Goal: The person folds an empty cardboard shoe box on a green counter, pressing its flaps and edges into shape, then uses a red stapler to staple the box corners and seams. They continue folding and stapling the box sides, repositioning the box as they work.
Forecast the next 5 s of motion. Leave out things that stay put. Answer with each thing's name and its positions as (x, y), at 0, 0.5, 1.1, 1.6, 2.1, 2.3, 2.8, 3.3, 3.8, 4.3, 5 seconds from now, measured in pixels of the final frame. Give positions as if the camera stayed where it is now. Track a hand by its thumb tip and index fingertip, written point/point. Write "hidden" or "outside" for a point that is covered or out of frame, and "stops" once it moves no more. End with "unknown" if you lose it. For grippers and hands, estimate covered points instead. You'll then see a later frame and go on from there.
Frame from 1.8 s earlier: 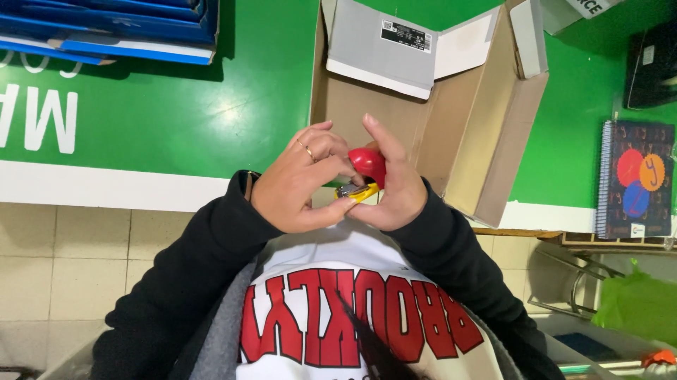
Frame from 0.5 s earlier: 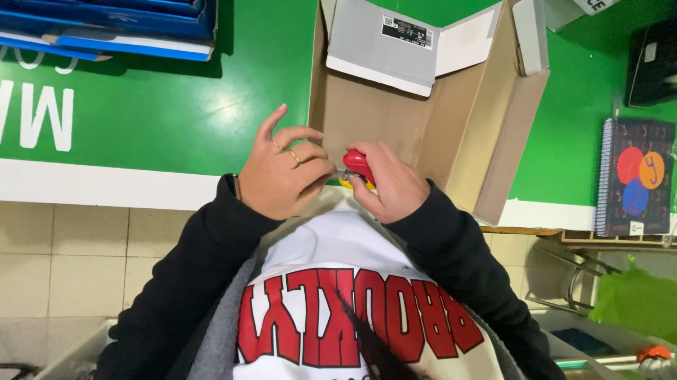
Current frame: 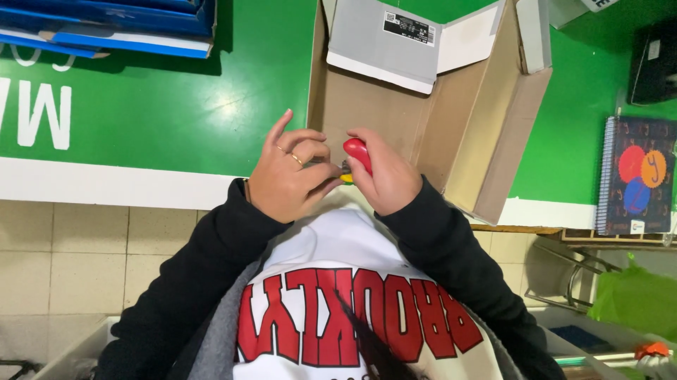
red and yellow stapler: (357, 161) (353, 160) (353, 167) (350, 170) (357, 168) (392, 165) (397, 191) (386, 197) (382, 197) (398, 196) (421, 185)
left hand: (337, 184)/(334, 176) (329, 178)/(328, 169) (321, 173)/(327, 169) (322, 172)/(326, 170) (324, 170)/(327, 169) (325, 170)/(328, 167) (357, 210)/(354, 179) (367, 213)/(362, 193) (365, 204)/(361, 189) (373, 210)/(371, 194) (380, 193)/(391, 177)
right hand: (351, 163)/(353, 133) (346, 156)/(351, 138) (339, 189)/(350, 156) (340, 183)/(354, 163) (346, 187)/(358, 161) (370, 195)/(383, 160) (375, 214)/(389, 170) (383, 211)/(375, 173) (378, 209)/(368, 165) (387, 201)/(393, 165) (401, 212)/(415, 157)

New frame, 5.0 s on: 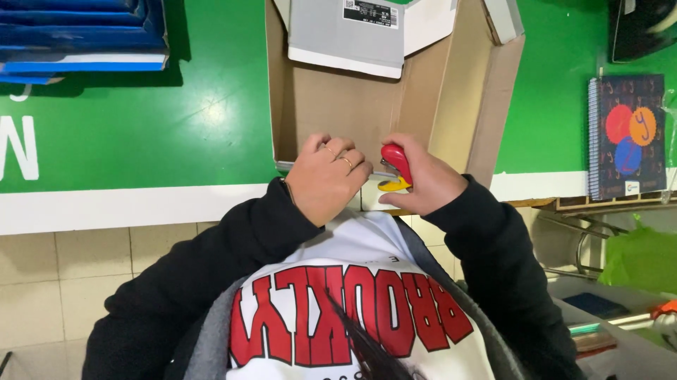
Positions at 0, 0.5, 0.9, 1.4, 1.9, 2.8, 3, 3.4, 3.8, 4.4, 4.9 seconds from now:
red and yellow stapler: (397, 169) (390, 170) (391, 171) (386, 175) (433, 156) (516, 168) (519, 167) (530, 167) stops
open grey cardboard shoe box: (394, 89) (397, 87) (398, 87) (399, 89) (397, 88) (397, 99) (397, 99) (394, 100) (294, 102) outside outside
left hand: (356, 182)/(365, 165) (353, 182)/(363, 165) (354, 181)/(365, 166) (355, 182)/(362, 166) (352, 182)/(361, 167) (251, 132)/(236, 106) (260, 112)/(232, 78) (257, 93)/(243, 110) (27, 147)/(11, 114) (117, 169)/outside (218, 225)/(202, 205)
right hand: (383, 198)/(391, 141) (379, 189)/(385, 148) (379, 187)/(382, 159) (380, 188)/(382, 166) (418, 181)/(418, 133) (499, 168)/(528, 156) (503, 163)/(539, 145) (417, 203)/(421, 158) (440, 250)/(447, 195) (120, 185)/(93, 57) (310, 160)/(276, 136)

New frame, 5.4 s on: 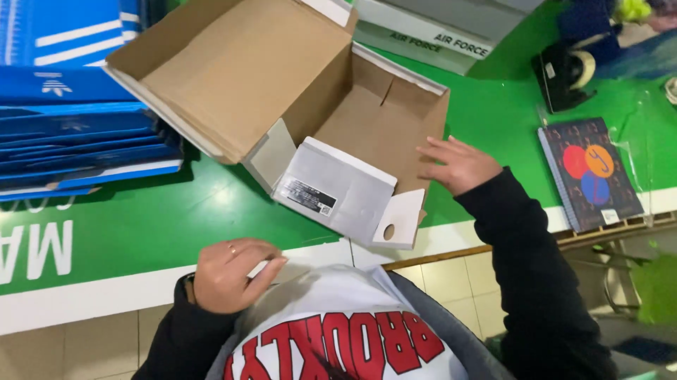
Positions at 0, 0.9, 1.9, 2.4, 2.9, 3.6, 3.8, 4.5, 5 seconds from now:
open grey cardboard shoe box: (296, 116) (334, 115) (326, 133) (324, 136) (325, 138) (314, 150) (313, 153) (314, 164) (316, 152)
left hand: (282, 257)/(270, 259) (366, 196)/(363, 179) (343, 248)/(354, 229) (302, 196)/(310, 176) (328, 225)/(339, 217) (323, 254)/(330, 240) (323, 255)/(331, 239) (323, 253)/(328, 241) (328, 242)/(326, 233)
right hand: (437, 178)/(421, 174) (425, 222)/(445, 185) (380, 261)/(375, 232) (390, 255)/(370, 239) (393, 253)/(369, 239) (392, 221)/(389, 200) (372, 224)/(368, 223) (355, 257)/(354, 258) (362, 254)/(365, 256)

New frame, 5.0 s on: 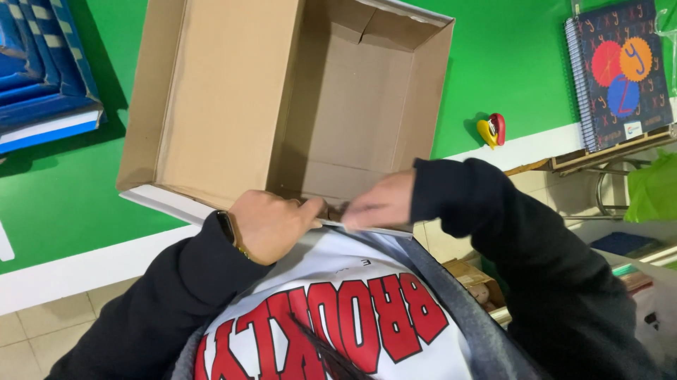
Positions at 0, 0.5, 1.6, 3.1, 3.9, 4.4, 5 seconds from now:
red and yellow stapler: (492, 130) (492, 130) (492, 130) (492, 130) (492, 130) (486, 135) (454, 151)
open grey cardboard shoe box: (286, 108) (293, 109) (270, 77) (271, 82) (278, 78) (271, 76) (262, 78)
left hand: (311, 222)/(308, 211) (323, 235)/(332, 218) (320, 188)/(336, 164) (320, 187)/(349, 164) (372, 192)/(381, 182) (375, 186)/(379, 178) (369, 183)/(374, 174)
right hand: (352, 230)/(356, 226) (363, 225)/(362, 224) (407, 185)/(408, 162) (404, 187)/(402, 180) (437, 167)/(432, 148) (467, 140)/(497, 127) (440, 157)/(450, 135)

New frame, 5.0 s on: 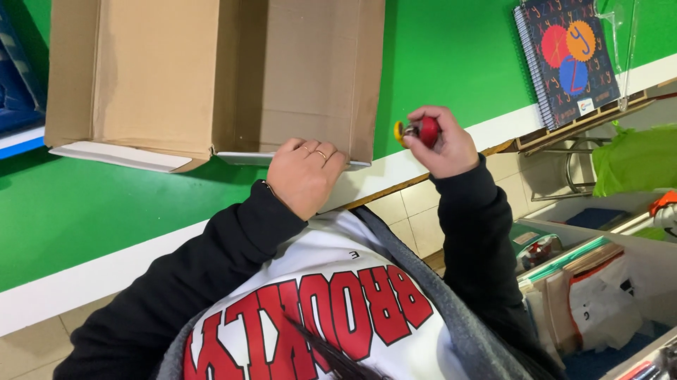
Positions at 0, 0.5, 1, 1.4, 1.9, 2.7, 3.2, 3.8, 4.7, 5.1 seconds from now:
red and yellow stapler: (420, 132) (390, 158) (357, 175) (359, 171) (357, 172) (357, 171) (353, 173) (307, 172) (317, 162) (294, 169)
left hand: (338, 168)/(342, 159) (335, 170)/(338, 160) (334, 170)/(338, 163) (334, 173)/(338, 161) (334, 173)/(341, 155) (336, 172)/(339, 160) (273, 162)/(278, 148) (275, 169)/(278, 155) (246, 162)/(246, 151) (240, 170)/(245, 153)
right hand: (408, 140)/(415, 117) (387, 168)/(388, 145) (367, 175)/(354, 162) (357, 188)/(357, 157) (346, 186)/(355, 154) (349, 169)/(358, 158) (336, 174)/(358, 162) (295, 183)/(307, 158) (304, 163)/(323, 156) (281, 180)/(296, 155)

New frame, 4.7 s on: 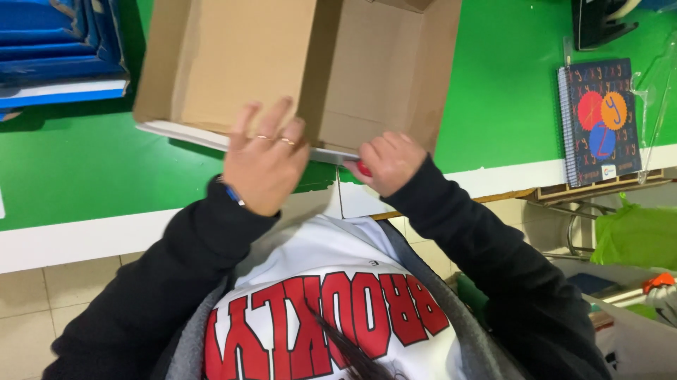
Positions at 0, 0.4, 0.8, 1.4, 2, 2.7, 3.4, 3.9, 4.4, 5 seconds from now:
red and yellow stapler: (365, 166) (344, 168) (314, 168) (313, 168) (314, 168) (369, 141) (351, 152) (343, 153) (340, 157) (370, 156)
open grey cardboard shoe box: (301, 66) (305, 70) (310, 75) stops
left hand: (306, 152)/(309, 142) (295, 159)/(304, 144) (298, 160)/(301, 147) (295, 170)/(299, 147) (298, 167)/(300, 153) (318, 160)/(323, 149) stops
right hand: (350, 164)/(371, 162) (326, 177)/(347, 156) (302, 174)/(313, 151) (308, 166)/(313, 152) (310, 174)/(312, 152) (355, 143)/(353, 128) (346, 175)/(341, 134) (333, 178)/(344, 140) (333, 174)/(347, 149) (358, 182)/(368, 147)

